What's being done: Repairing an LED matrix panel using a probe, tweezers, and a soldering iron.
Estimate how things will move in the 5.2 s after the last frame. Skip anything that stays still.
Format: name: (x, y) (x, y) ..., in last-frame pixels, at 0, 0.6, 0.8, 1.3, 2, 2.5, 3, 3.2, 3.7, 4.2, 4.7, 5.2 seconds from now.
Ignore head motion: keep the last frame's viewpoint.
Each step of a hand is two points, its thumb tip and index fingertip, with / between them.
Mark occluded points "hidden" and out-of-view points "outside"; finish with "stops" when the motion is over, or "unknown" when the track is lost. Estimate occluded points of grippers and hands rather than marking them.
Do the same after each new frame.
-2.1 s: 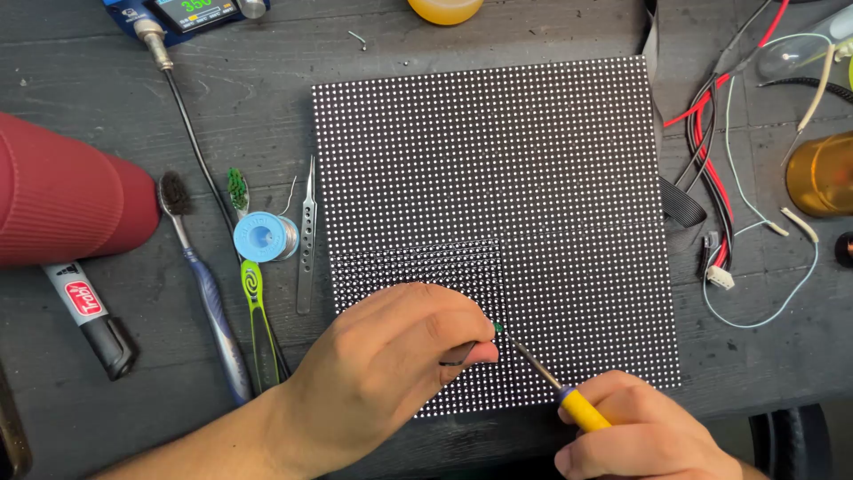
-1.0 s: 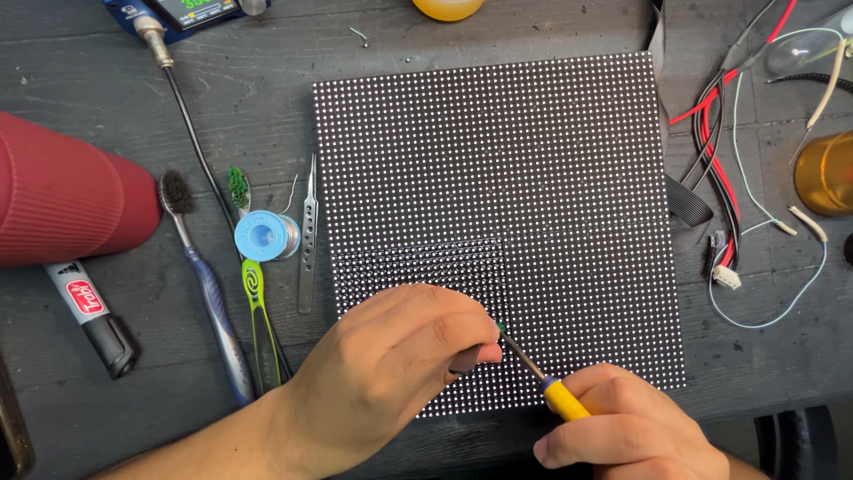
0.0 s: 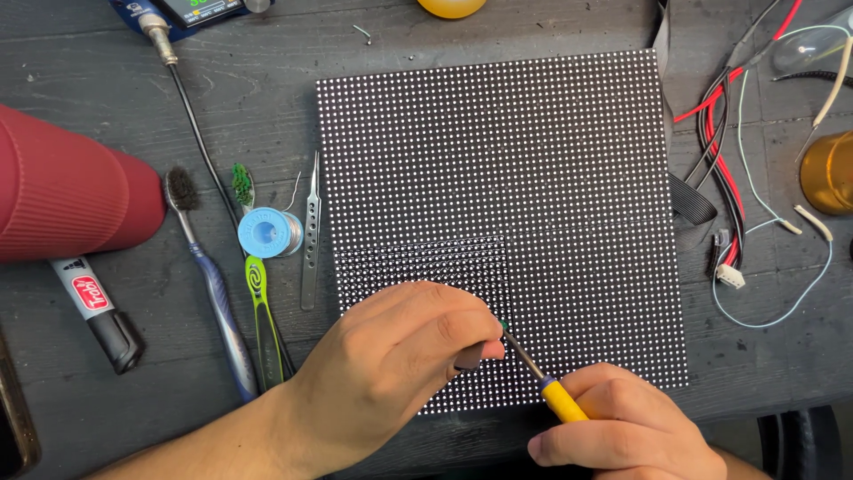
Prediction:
right hand: (588, 465)/(540, 441) (583, 473)/(536, 448) (574, 469)/(536, 450) (568, 469)/(528, 447) (568, 474)/(533, 454) (580, 479)/(531, 452) outside/(531, 449) (580, 471)/(531, 447) (569, 478)/(529, 453) (569, 476)/(524, 454) (553, 472)/(521, 454) (547, 466)/(518, 452)

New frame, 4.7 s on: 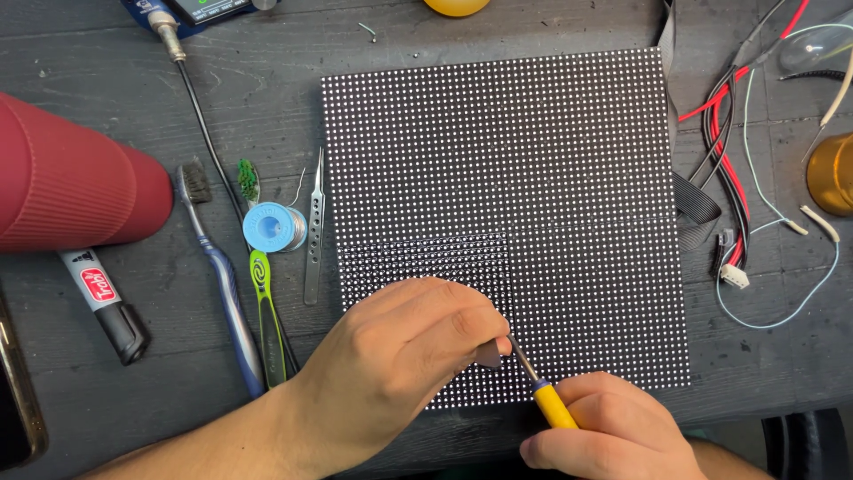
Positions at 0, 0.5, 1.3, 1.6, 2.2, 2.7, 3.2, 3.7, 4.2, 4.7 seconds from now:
yellow and blue soldering iron: (554, 407) (553, 406) (553, 407) (552, 408) (551, 407) (575, 407) (583, 407) stops
black curved tweezers: (489, 353) (489, 354) (491, 354) (493, 354) (492, 355) (491, 356) (491, 354) (493, 353) (420, 264) (445, 290)
left hand: (492, 332)/(503, 344) (496, 334)/(500, 345) (490, 332)/(502, 345) (494, 332)/(506, 344) (496, 336)/(500, 346) (499, 339)/(499, 344) (493, 333)/(496, 347) (492, 333)/(502, 348) (465, 297)/(470, 280) (479, 314)/(484, 297)
right hand: (556, 467)/(525, 450) (551, 461)/(521, 447) (551, 465)/(524, 452) (549, 463)/(524, 453) (553, 466)/(519, 450) (575, 473)/(544, 446) (584, 468)/(555, 439) (584, 472)/(550, 445) (587, 476)/(554, 441) outside/(559, 447)

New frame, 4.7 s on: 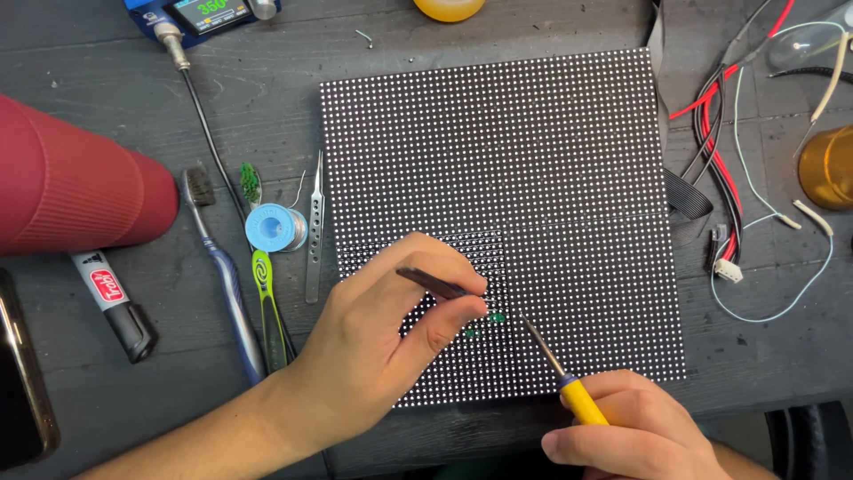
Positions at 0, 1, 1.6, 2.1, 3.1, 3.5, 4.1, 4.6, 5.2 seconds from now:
yellow and blue soldering iron: (581, 401) (608, 404) (595, 407) (593, 410) (592, 406) (724, 435) outside outside outside
black curved tweezers: (439, 284) (409, 264) (410, 270) (411, 270) (463, 326) (504, 298) (372, 320) (334, 472) outside
square LED matrix panel: (501, 227) (501, 227) (501, 227) (501, 227) (501, 227) (501, 227) (501, 227) (501, 227) (543, 209)
left hand: (471, 306)/(477, 290) (428, 286)/(450, 263) (434, 289)/(457, 277) (431, 286)/(454, 280) (471, 324)/(491, 315) (482, 311)/(515, 310) (438, 343)/(436, 298) (455, 453)/(394, 471) outside
right hand: (598, 477)/(554, 438) outside outside outside outside outside outside/(825, 457) (695, 398)/(723, 394) outside

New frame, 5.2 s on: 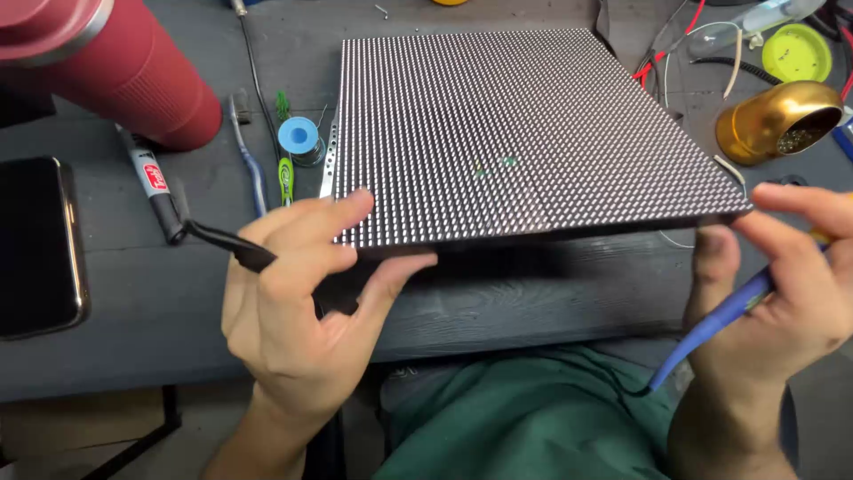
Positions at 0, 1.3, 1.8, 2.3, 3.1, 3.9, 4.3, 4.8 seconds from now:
yellow and blue soldering iron: (808, 244) (831, 208) (790, 236) outside outside stops
black curved tweezers: (260, 260) (303, 294) (353, 306) (493, 189) (523, 101) (504, 103) stops
square LED matrix panel: (507, 123) (502, 153) (491, 171) stops
left hand: (422, 253)/(347, 263) (436, 292)/(375, 285) (444, 307)/(402, 300) (504, 265)/(517, 205) (511, 135)/(532, 116) (485, 120)/(511, 118) (638, 244)/(652, 188) (739, 170)/(734, 174)
right hand: (724, 226)/(731, 219) (684, 260)/(714, 247) (679, 292)/(687, 269) (841, 310)/(800, 280) outside/(852, 247) outside outside/(850, 260) outside/(844, 260)

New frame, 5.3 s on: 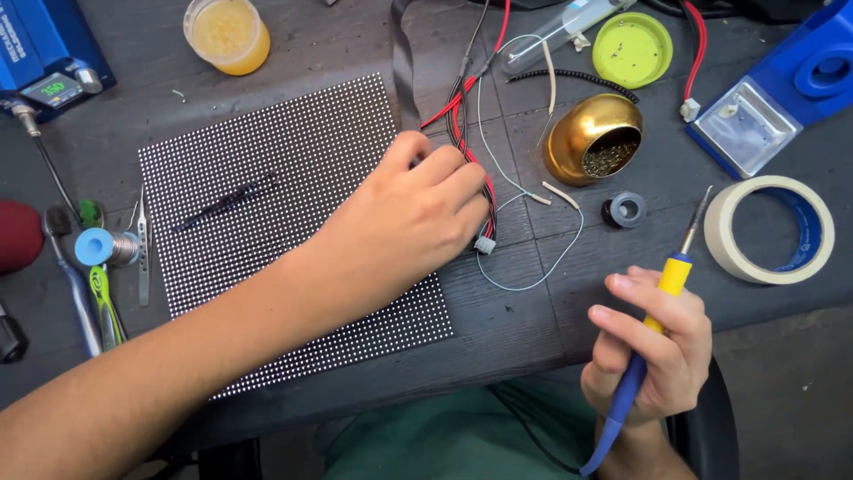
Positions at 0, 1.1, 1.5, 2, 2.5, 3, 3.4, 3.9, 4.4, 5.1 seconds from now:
yellow and blue soldering iron: (672, 279) (643, 284) (687, 285) (691, 280) (645, 275) (613, 269) (604, 260) stops
square LED matrix panel: (291, 232) (291, 232) (278, 213) (233, 203) (262, 213) (257, 225) stops
small black strip of LED carrier tape: hidden (546, 313) (573, 312) (568, 313) (536, 308) (526, 302) (520, 299) stops
left hand: (464, 203)/(450, 216) (465, 326)/(471, 283) (442, 321)/(445, 313) (423, 347)/(417, 322) (450, 343)/(441, 332) (526, 326)/(536, 312) (513, 306)/(518, 301) (496, 303)/(510, 299) (496, 303)/(508, 303) (498, 308)/(505, 307)
right hand: (607, 354)/(601, 313) (558, 338)/(561, 323) (600, 338)/(602, 321) (609, 341)/(603, 319) (572, 329)/(569, 314) (547, 316)/(546, 310) (535, 309)/(534, 303) (533, 300)/(531, 304) (529, 303)/(530, 304) (526, 304)/(529, 304)

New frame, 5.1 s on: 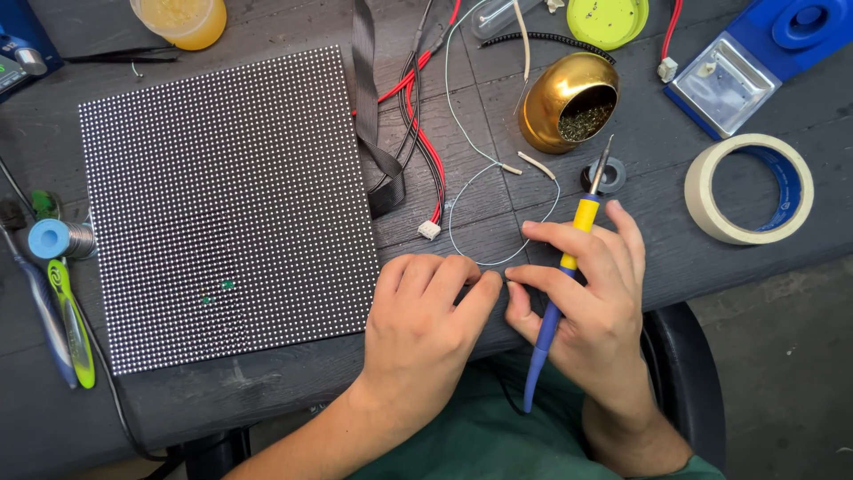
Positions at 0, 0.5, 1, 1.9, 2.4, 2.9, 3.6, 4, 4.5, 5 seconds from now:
yellow and blue soldering iron: (584, 220) (581, 222) (649, 221) (540, 276) (324, 286) (324, 269) (306, 252) (288, 244) (292, 239) (286, 229)
black curved tweezers: (123, 56) (123, 56) (123, 56) (123, 56) (123, 56) (105, 62) (154, 238) (168, 249) (189, 255) (193, 267)
square LED matrix panel: (228, 208) (228, 208) (228, 208) (228, 208) (225, 224) (220, 224) (178, 223) (152, 214) stops
small black strip of LED carrier tape: (504, 276) (500, 276) (533, 231) (533, 246) (542, 248) stops
left hand: (481, 280)/(488, 279) (477, 285)/(487, 280) (500, 285)/(493, 289) (158, 306)/(139, 309) (47, 125)/(68, 107) (54, 78)/(34, 67) (32, 237)/(95, 224) (114, 259)/(112, 238) (146, 263)/(140, 243) (130, 278)/(124, 261)
right hand: (509, 276)/(513, 275) (514, 277)/(507, 278) (549, 251)/(548, 240) (478, 359)/(483, 317) (289, 373)/(278, 341) (290, 345)/(281, 332) (274, 329)/(275, 312) (257, 320)/(257, 301) (258, 310)/(252, 293) (243, 310)/(250, 279)

